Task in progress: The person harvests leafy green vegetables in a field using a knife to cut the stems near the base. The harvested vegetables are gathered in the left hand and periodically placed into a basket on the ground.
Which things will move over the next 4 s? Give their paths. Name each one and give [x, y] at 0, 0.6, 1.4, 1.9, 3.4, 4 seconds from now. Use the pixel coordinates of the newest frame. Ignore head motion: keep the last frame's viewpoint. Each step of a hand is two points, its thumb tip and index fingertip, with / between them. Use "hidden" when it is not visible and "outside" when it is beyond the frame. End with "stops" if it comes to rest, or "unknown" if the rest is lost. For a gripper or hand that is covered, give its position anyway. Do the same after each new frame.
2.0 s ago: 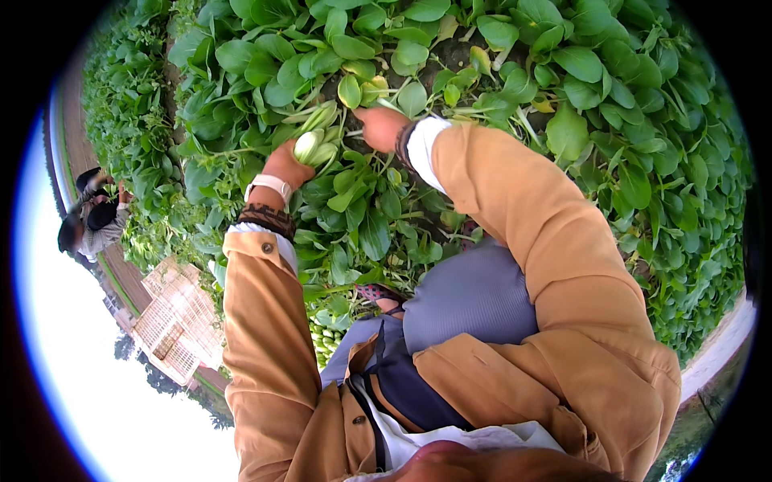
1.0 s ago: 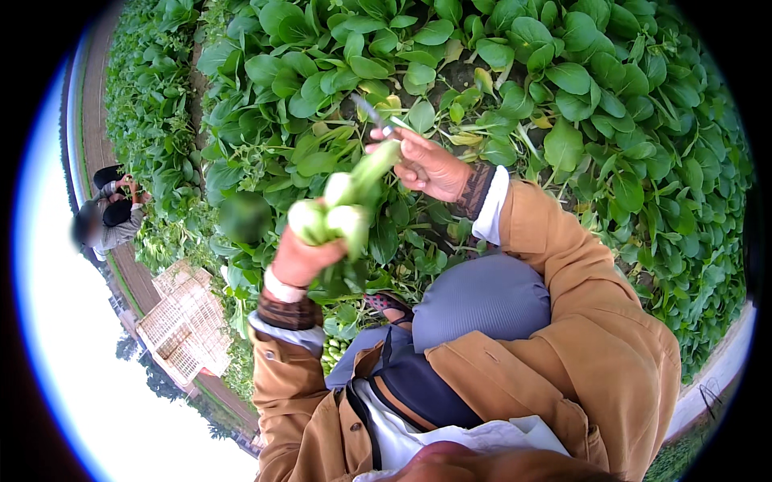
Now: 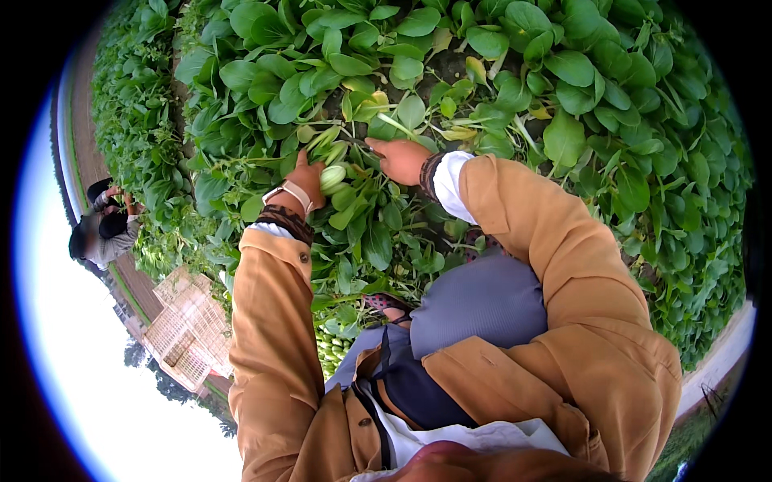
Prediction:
small knife with wooden handle: hidden hidden [242, 274] [181, 444] [329, 169] [420, 162]
bunch of bok choy: [330, 176] [334, 174] [279, 350] [269, 441] [305, 373] hidden
left hand: [318, 202]/[323, 168] [322, 190]/[326, 169] [283, 352]/[278, 340] [291, 457]/[252, 434] [313, 378]/[292, 373] [386, 187]/[390, 176]
right hand: [386, 161]/[370, 140] [379, 159]/[362, 142] [273, 286]/[270, 272] [235, 456]/[201, 424] [344, 188]/[353, 178] [428, 180]/[426, 152]

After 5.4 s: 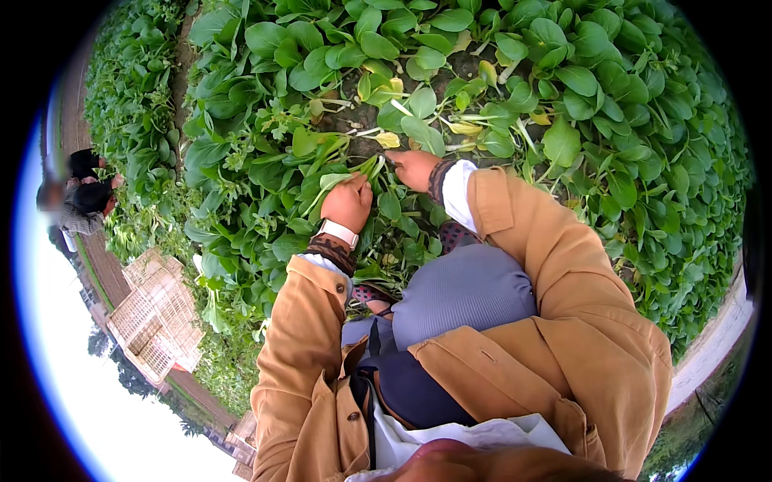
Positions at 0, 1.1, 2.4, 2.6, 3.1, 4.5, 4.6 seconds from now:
bunch of bok choy: [353, 176] [335, 161] [365, 192] [367, 200] [367, 210] [385, 224] [387, 226]
left hand: [367, 186]/[364, 178] [332, 183]/[332, 169] [359, 219]/[359, 196] [361, 233]/[360, 211] [365, 235]/[360, 215] [383, 249]/[372, 223] [384, 250]/[374, 221]
right hand: [399, 167]/[386, 154] [383, 160]/[367, 137] [414, 176]/[397, 163] [409, 178]/[390, 166] [411, 179]/[391, 169] [412, 189]/[392, 180] [410, 188]/[389, 179]

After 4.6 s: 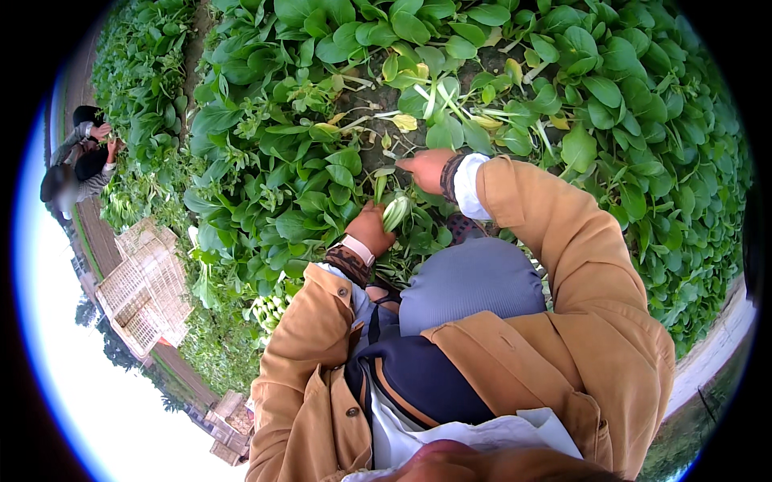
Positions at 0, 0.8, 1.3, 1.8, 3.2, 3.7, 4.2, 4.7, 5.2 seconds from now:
small knife with wooden handle: hidden [440, 90] [396, 157] [373, 163] [392, 120] [414, 77] [367, 112] [386, 165] hidden
bunch of bok choy: [394, 211] [407, 217] [373, 180] [349, 178] [306, 187] [320, 178] [285, 183] [365, 229] [355, 233]
left hand: [390, 235]/[381, 205] [398, 237]/[398, 191] [352, 185]/[354, 173] [332, 195]/[336, 162] [321, 200]/[321, 187] [344, 183]/[337, 161] [293, 180]/[296, 157] [359, 252]/[356, 220] [354, 256]/[346, 222]
right hand: [423, 175]/[401, 164] [418, 127]/[429, 102] [404, 166]/[401, 153] [378, 171]/[371, 149] [393, 153]/[381, 137] [408, 136]/[407, 89] [375, 137]/[378, 144] [402, 179]/[390, 165] [391, 188]/[373, 174]

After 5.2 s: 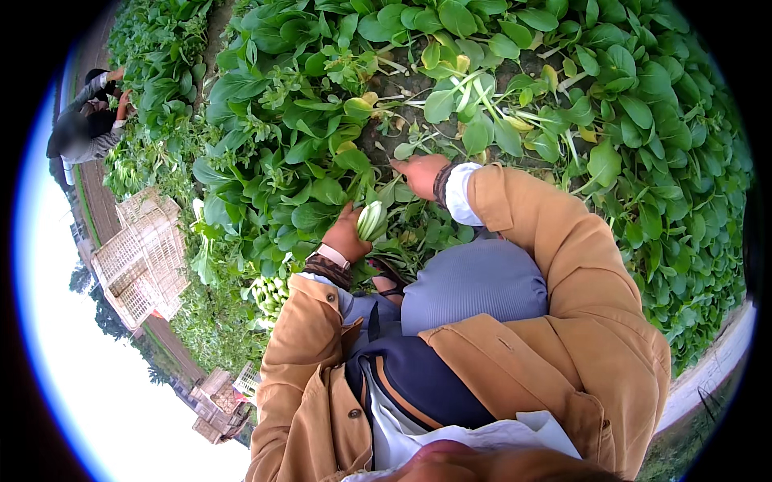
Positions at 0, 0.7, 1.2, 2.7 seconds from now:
bunch of bok choy: [370, 221] [364, 223] [388, 238] [335, 155]
left hand: [368, 244]/[362, 208] [362, 247]/[355, 212] [374, 272]/[377, 218] [313, 170]/[322, 122]
right hand: [414, 178]/[397, 162] [399, 176]/[382, 169] [403, 151]/[402, 142] [389, 151]/[384, 132]

